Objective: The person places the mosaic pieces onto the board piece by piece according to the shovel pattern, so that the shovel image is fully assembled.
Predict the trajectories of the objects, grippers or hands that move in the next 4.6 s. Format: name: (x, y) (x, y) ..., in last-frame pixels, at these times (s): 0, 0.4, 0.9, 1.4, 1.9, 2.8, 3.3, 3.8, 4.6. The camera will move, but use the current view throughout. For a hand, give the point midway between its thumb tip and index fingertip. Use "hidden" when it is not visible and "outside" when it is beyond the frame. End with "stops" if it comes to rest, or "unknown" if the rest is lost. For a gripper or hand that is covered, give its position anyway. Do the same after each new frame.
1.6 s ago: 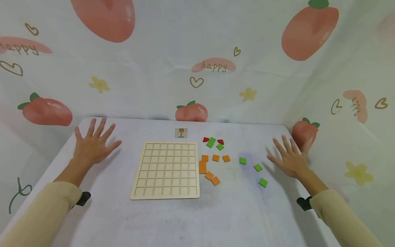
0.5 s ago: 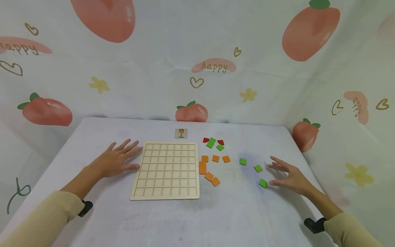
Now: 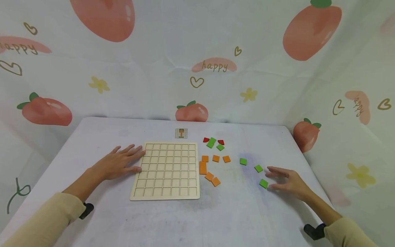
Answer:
green square tile: (264, 184) (264, 184) (263, 181) (253, 174) (226, 172) (186, 182) (177, 189) (176, 191) (175, 191)
right hand: (268, 179) (265, 181) (263, 180) (256, 174) (226, 170) (185, 183) (175, 189) (174, 192) (179, 186)

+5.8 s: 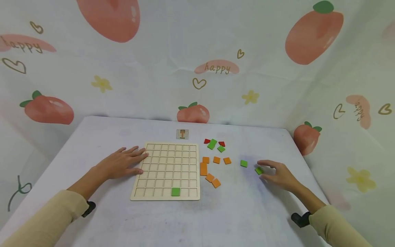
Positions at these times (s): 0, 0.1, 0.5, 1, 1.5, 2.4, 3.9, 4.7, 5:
green square tile: (259, 170) (259, 170) (259, 171) (257, 166) (241, 161) (197, 169) (167, 191) stops
right hand: (259, 171) (259, 172) (260, 171) (258, 165) (242, 160) (196, 170) (163, 193) (172, 188) (198, 173)

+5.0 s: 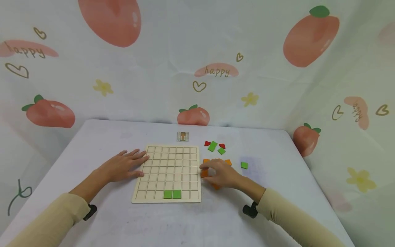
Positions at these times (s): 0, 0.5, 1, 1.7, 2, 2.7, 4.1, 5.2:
green square tile: (244, 165) (244, 165) (244, 164) (243, 164) (234, 161) (199, 169) (159, 194) (159, 194)
right hand: (199, 176) (234, 165) (242, 165) (241, 164) (230, 162) (195, 170) (152, 197) (188, 175)

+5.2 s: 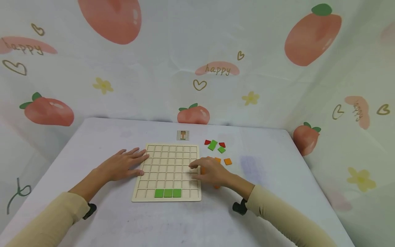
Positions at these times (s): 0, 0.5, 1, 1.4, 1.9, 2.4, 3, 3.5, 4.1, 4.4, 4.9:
orange square tile: (228, 161) (228, 161) (227, 161) (227, 161) (218, 159) (195, 163) (174, 175) (169, 184) stops
right hand: (189, 174) (219, 162) (227, 160) (226, 161) (217, 159) (194, 163) (171, 175) (166, 184) (168, 183) (181, 179) (209, 179)

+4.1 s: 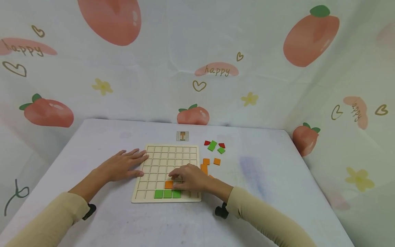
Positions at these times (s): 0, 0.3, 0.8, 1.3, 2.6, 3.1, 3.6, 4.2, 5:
orange square tile: hidden hidden hidden (217, 184) (195, 178) (176, 176) (169, 177) stops
right hand: (168, 183) (181, 179) (209, 179) (216, 182) (194, 176) (173, 175) (167, 177) (168, 177) (197, 173)

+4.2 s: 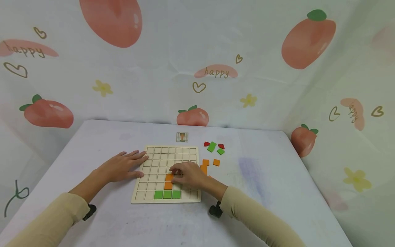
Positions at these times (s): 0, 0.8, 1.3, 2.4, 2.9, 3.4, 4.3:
orange square tile: (210, 181) (210, 181) (210, 181) (209, 181) (210, 181) (208, 177) (175, 167)
right hand: (167, 178) (196, 174) (208, 177) (208, 180) (208, 181) (207, 177) (173, 168)

